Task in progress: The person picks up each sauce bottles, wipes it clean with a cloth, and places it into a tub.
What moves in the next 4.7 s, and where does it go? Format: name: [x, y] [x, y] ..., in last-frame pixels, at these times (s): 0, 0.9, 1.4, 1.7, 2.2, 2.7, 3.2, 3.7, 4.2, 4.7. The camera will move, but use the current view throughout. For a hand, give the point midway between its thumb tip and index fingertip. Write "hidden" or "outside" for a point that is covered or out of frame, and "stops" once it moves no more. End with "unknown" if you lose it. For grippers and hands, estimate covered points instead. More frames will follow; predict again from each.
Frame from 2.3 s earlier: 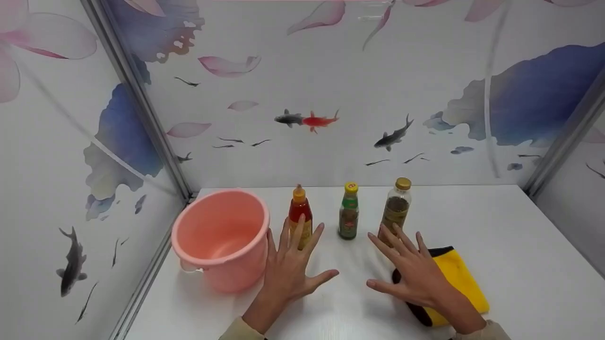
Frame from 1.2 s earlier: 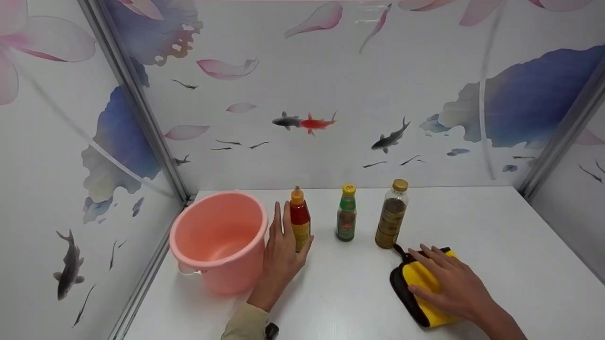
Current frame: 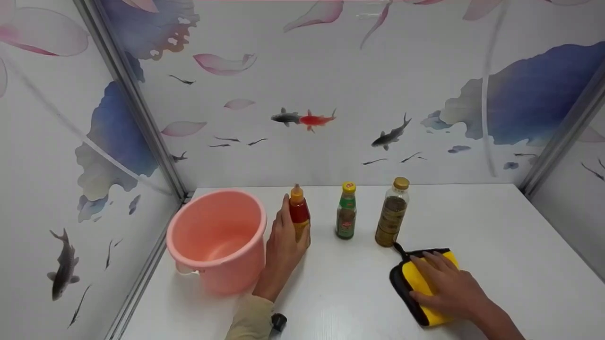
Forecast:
red sauce squeeze bottle with orange nozzle: [301, 219] [300, 219] [304, 220] [313, 221] [332, 228] [354, 241] [356, 240] [344, 232] [335, 223] [349, 234]
yellow cloth with black trim: [425, 285] [426, 278] [427, 271] [420, 263] [401, 247] [389, 238] [387, 237] [374, 240] [364, 246] [376, 238]
left hand: [304, 212] [304, 212] [309, 213] [318, 214] [336, 215] [354, 224] [359, 227] [349, 220] [338, 214] [353, 222]
right hand: [412, 276] [422, 270] [421, 259] [415, 249] [394, 230] [388, 224] [379, 224] [369, 229] [362, 232] [374, 226]

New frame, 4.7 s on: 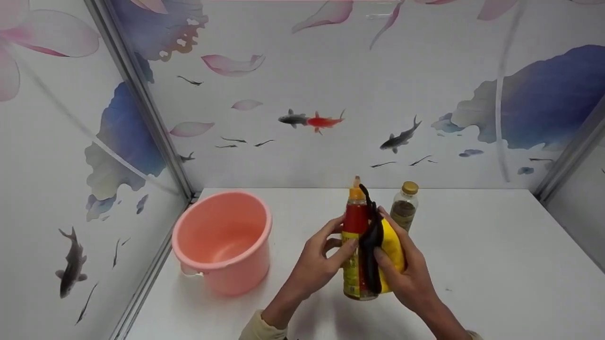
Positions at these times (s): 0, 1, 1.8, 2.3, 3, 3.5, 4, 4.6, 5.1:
red sauce squeeze bottle with orange nozzle: [355, 240] [355, 239] [350, 228] [357, 240] [358, 238] [351, 227] [347, 224] [357, 235] [361, 245]
left hand: [359, 227] [359, 228] [349, 220] [363, 231] [361, 229] [351, 221] [347, 219] [358, 231] [366, 240]

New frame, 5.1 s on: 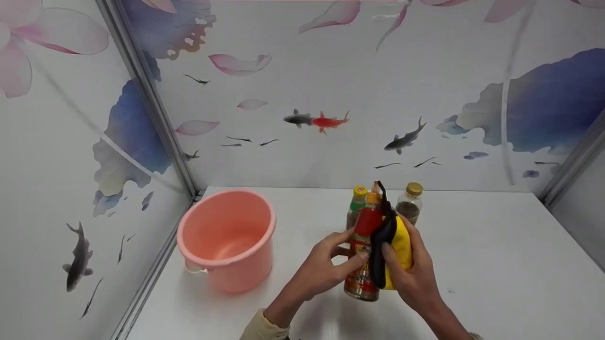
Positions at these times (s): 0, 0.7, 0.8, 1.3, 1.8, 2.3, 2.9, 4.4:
red sauce squeeze bottle with orange nozzle: [365, 245] [357, 228] [354, 224] [354, 226] [358, 233] [361, 241] [363, 243] [357, 227]
yellow cloth with black trim: [393, 247] [386, 252] [384, 253] [382, 254] [387, 253] [390, 252] [393, 250] [384, 256]
left hand: [369, 240] [358, 225] [356, 223] [357, 226] [365, 235] [370, 242] [372, 241] [360, 229]

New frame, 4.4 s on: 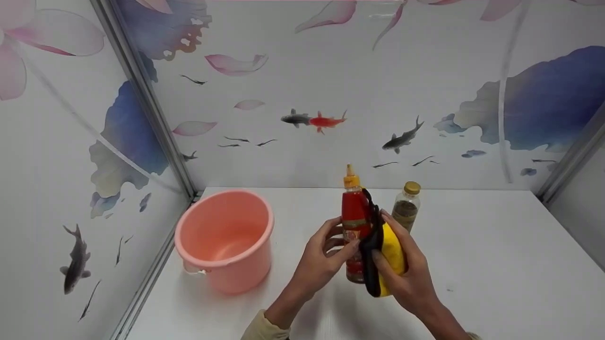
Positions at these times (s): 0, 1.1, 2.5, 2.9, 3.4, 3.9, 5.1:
red sauce squeeze bottle with orange nozzle: [354, 227] [360, 244] [348, 223] [351, 226] [359, 240] [361, 242] [352, 224]
left hand: [358, 228] [368, 244] [350, 220] [350, 222] [365, 236] [366, 237] [351, 222]

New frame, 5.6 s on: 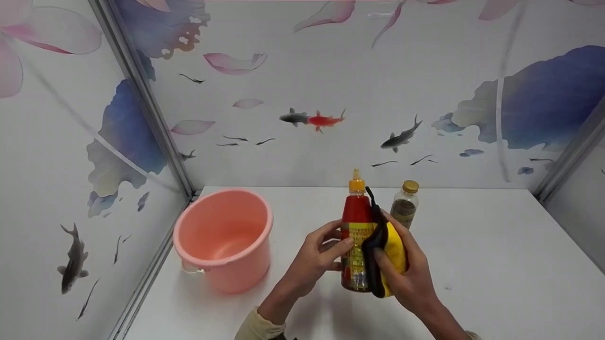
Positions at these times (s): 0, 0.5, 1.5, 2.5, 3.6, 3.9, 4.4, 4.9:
left hand: [355, 229] [359, 235] [356, 230] [352, 224] [363, 237] [366, 241] [367, 242] [359, 230]

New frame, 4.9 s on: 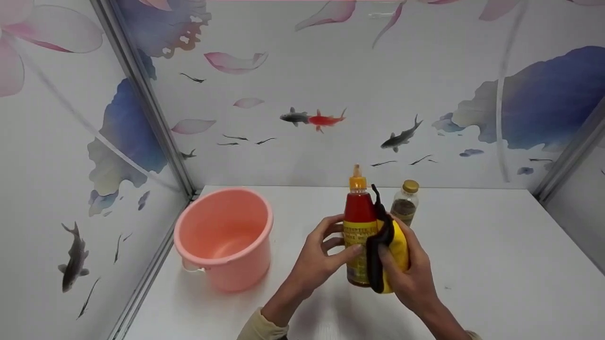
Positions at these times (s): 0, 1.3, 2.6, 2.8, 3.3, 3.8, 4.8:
left hand: [359, 229] [356, 229] [367, 240] [366, 237] [357, 228] [356, 225] [361, 234]

